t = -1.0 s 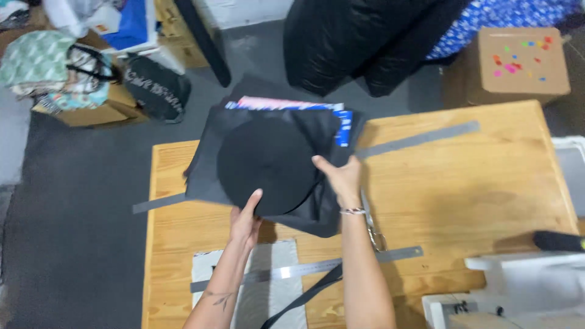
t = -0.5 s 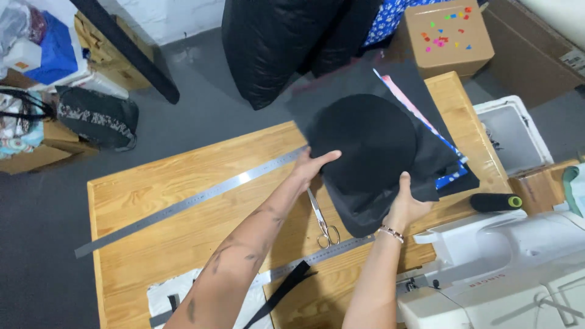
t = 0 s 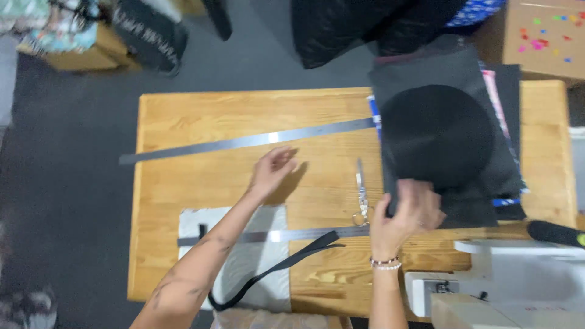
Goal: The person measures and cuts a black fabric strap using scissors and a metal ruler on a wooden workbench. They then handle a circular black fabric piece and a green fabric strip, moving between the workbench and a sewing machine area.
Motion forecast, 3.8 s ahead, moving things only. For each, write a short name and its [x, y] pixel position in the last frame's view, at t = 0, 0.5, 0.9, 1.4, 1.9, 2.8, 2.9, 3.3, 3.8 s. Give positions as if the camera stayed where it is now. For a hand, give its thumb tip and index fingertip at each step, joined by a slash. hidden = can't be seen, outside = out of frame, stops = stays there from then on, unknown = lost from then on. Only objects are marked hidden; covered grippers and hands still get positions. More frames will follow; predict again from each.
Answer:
stack of black fabric with circular piece on top: [441, 139] [412, 146] stops
long metal ruler: [270, 138] [270, 138] [270, 138] [270, 138] [258, 126] [272, 117] [266, 116] stops
shorter metal ruler: [292, 235] [306, 235] [272, 210] [223, 166] [226, 167] [226, 167] [227, 163] [245, 140] [250, 131]
black fabric straps: [249, 283] [249, 283] [237, 299] [223, 305] stops
left hand: [302, 164]/[295, 151] [184, 254]/[182, 243] [202, 271]/[200, 259] [210, 274]/[200, 254] [207, 274]/[200, 255] [206, 272]/[200, 253] [208, 270]/[202, 252] stops
right hand: [388, 196]/[404, 190] [309, 243]/[308, 225] [280, 216]/[276, 202] [234, 168]/[219, 161] [221, 153]/[235, 130] [244, 152]/[259, 129] [232, 176]/[240, 151] [244, 161]/[258, 138] [246, 151]/[260, 128]

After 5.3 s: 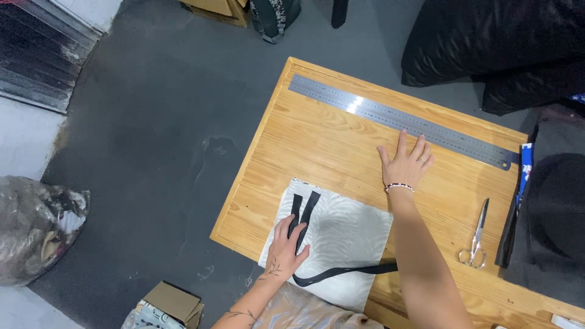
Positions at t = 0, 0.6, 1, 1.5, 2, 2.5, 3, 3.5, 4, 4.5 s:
black fabric straps: [313, 280] [313, 280] [313, 280] [330, 268] [464, 197] [473, 194] [473, 194] hidden hidden hidden
left hand: [309, 244]/[305, 224] [309, 246]/[306, 225] [300, 232]/[294, 213] [313, 231]/[304, 226] [328, 244]/[325, 235] [333, 264]/[334, 254] outside outside outside outside
right hand: [380, 147]/[404, 131] [388, 150]/[408, 135] [361, 249]/[361, 235] [382, 247]/[378, 237] [493, 198]/[490, 197] [417, 267]/[427, 262] outside outside outside outside

